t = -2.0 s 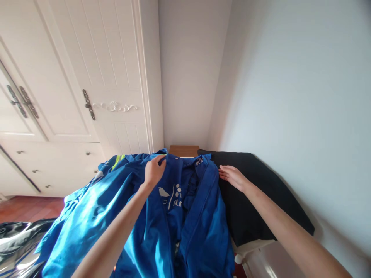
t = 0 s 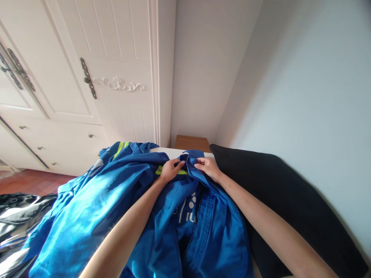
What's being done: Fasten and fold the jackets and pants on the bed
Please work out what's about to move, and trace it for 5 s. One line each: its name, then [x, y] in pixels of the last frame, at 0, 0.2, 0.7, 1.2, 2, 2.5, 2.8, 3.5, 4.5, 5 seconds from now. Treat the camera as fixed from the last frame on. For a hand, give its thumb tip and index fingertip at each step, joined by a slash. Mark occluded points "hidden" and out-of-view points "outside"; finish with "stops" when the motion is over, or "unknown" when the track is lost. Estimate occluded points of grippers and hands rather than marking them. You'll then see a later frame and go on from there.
left hand: [185, 162]/[182, 168] [184, 158]/[178, 167] [176, 152]/[182, 156] [184, 161]/[180, 162] [184, 160]/[179, 161] [185, 162]/[181, 162] [185, 161]/[180, 163] [185, 161]/[181, 162] [187, 167]/[179, 167] [185, 168]/[179, 167]
right hand: [193, 166]/[192, 164] [196, 164]/[196, 163] [201, 158]/[201, 161] [201, 171]/[196, 160] [201, 161]/[199, 157] [192, 172]/[187, 166] [191, 174]/[186, 167] [189, 172]/[186, 165] [190, 173]/[185, 169] [191, 174]/[184, 169]

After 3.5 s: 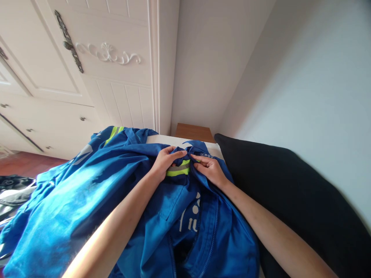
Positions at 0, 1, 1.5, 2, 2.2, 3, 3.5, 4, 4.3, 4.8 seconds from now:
blue work jacket with yellow reflective stripes: [187, 212] [187, 212] [188, 212] [186, 209] [187, 208] [183, 237] [188, 237] [195, 252] [190, 239] [186, 232]
left hand: [189, 152]/[183, 153] [190, 159]/[181, 158] [188, 160]/[180, 158] [181, 149]/[178, 152] [173, 147]/[177, 147] [155, 220]/[146, 214] [160, 224]/[154, 216] [175, 239]/[174, 222] [184, 229]/[188, 216] [171, 239]/[176, 219]
right hand: [193, 164]/[188, 156] [193, 165]/[187, 160] [193, 166]/[186, 161] [200, 155]/[195, 151] [198, 156]/[196, 152] [275, 275]/[255, 238] outside/[223, 252] outside outside [176, 251]/[168, 231]

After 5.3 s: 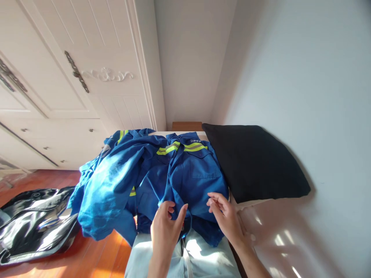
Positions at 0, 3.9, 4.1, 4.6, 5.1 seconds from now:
blue work jacket with yellow reflective stripes: [179, 179] [184, 165] [184, 162] [182, 166] [180, 168]
left hand: [184, 205]/[174, 207] [139, 118]/[132, 117] [157, 145]/[156, 138] [175, 181]/[178, 170] [174, 180]/[171, 174]

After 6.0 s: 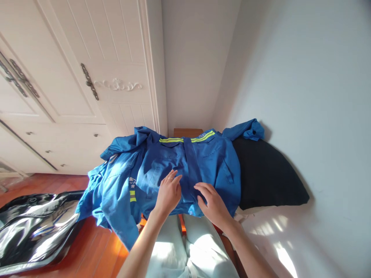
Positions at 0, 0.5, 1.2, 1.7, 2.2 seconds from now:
blue work jacket with yellow reflective stripes: [189, 173] [190, 174] [189, 178] [190, 180] [190, 181]
left hand: [178, 182]/[183, 176] [170, 217]/[176, 216] [185, 219]/[184, 214] [187, 217]/[187, 212] [194, 221]/[194, 219]
right hand: [200, 196]/[191, 188] [205, 215]/[196, 208] [198, 202]/[198, 208] [202, 199]/[203, 204] [196, 216]/[189, 207]

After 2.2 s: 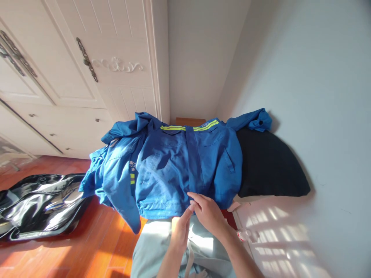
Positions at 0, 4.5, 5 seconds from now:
left hand: [192, 205]/[192, 204] [168, 184]/[166, 181] [180, 140]/[179, 134]
right hand: [194, 201]/[187, 193] [247, 186]/[247, 187] [193, 130]/[191, 127]

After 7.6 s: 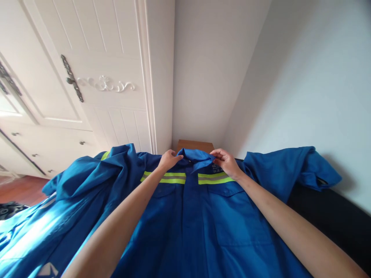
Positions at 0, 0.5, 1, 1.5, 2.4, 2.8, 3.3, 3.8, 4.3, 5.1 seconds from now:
left hand: [182, 156]/[176, 155] [185, 161]/[177, 161] [181, 165]/[180, 164] [178, 159]/[177, 161] [177, 149]/[177, 147] [185, 159]/[183, 152] [182, 147]/[180, 153] [184, 150]/[177, 142] [181, 154]/[176, 150] [174, 150]/[173, 145]
right hand: [210, 160]/[210, 156] [214, 159]/[206, 161] [206, 166]/[210, 164] [214, 150]/[216, 153] [214, 147]/[215, 153] [203, 162]/[203, 155] [207, 154]/[206, 152] [217, 147]/[212, 145] [215, 147]/[216, 148] [210, 152]/[212, 143]

